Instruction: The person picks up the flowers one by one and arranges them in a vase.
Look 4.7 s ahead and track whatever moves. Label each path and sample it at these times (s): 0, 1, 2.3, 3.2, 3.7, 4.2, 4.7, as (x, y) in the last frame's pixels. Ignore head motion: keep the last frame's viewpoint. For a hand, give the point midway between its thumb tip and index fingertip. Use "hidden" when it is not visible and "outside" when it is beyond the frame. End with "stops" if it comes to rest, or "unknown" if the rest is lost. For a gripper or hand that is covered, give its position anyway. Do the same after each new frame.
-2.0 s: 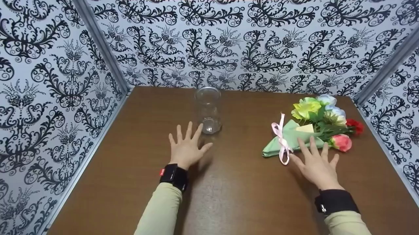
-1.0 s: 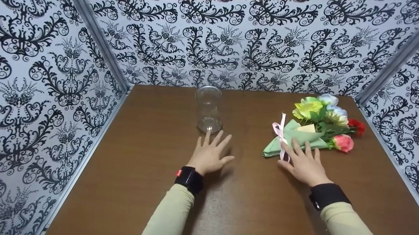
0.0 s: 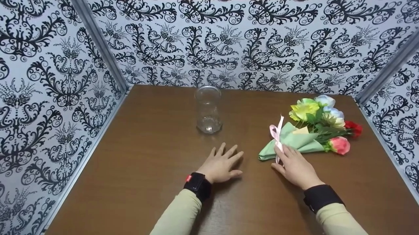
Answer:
flower bouquet in green wrapping: (310, 133) (299, 139) (288, 141) (280, 145) stops
pink ribbon: (278, 144) (265, 150) (250, 152) (238, 153) stops
left hand: (244, 164) (252, 169) (241, 170) (229, 169) (234, 163) (243, 164) (239, 162)
right hand: (275, 158) (263, 164) (265, 158) (260, 167) stops

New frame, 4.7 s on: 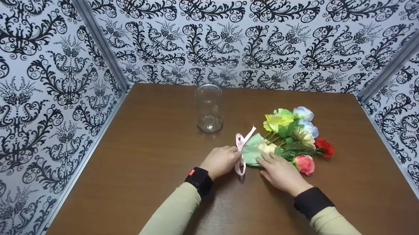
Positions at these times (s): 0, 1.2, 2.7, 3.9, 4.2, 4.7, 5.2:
left hand: (240, 160) (233, 152) (234, 158) (233, 156) (231, 155) (225, 156) (221, 156)
right hand: (260, 167) (262, 160) (246, 146) (246, 150) (248, 152) stops

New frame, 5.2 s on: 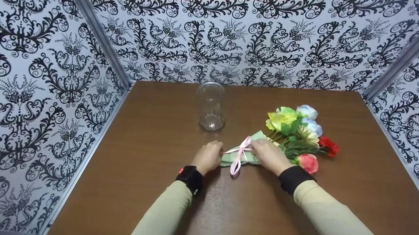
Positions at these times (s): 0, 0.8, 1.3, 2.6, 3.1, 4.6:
left hand: (223, 155) (213, 158) (210, 158) (202, 157) (198, 157) (190, 155)
right hand: (252, 152) (259, 151) (262, 150) (272, 149) (274, 149) (280, 151)

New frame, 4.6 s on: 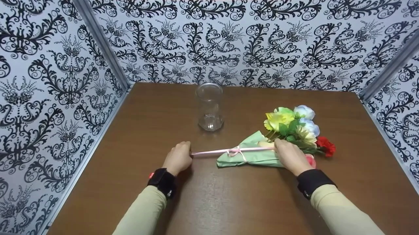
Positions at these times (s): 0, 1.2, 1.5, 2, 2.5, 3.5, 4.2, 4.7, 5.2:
right hand: (278, 151) (282, 149) (288, 148) (295, 147) (301, 145) (322, 133) (311, 126) (281, 132) (257, 145)

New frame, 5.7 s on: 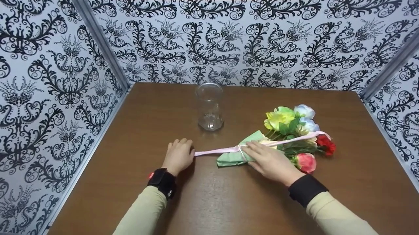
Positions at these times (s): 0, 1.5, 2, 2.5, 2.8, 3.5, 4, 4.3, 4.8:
left hand: (194, 152) (235, 148) (238, 149) (239, 149) (240, 149) (237, 150) stops
right hand: (247, 157) (244, 163) (244, 158) (245, 158) (245, 158) (251, 163) (251, 165) (248, 164) (247, 162)

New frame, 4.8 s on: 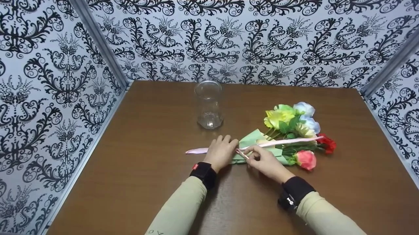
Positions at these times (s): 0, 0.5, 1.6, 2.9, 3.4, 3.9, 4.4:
pink ribbon: (241, 152) (243, 153) (247, 157) (270, 159) (285, 163) (294, 173) (291, 178)
right hand: (247, 160) (248, 161) (256, 171) (276, 169) (291, 173) (303, 190) (308, 200)

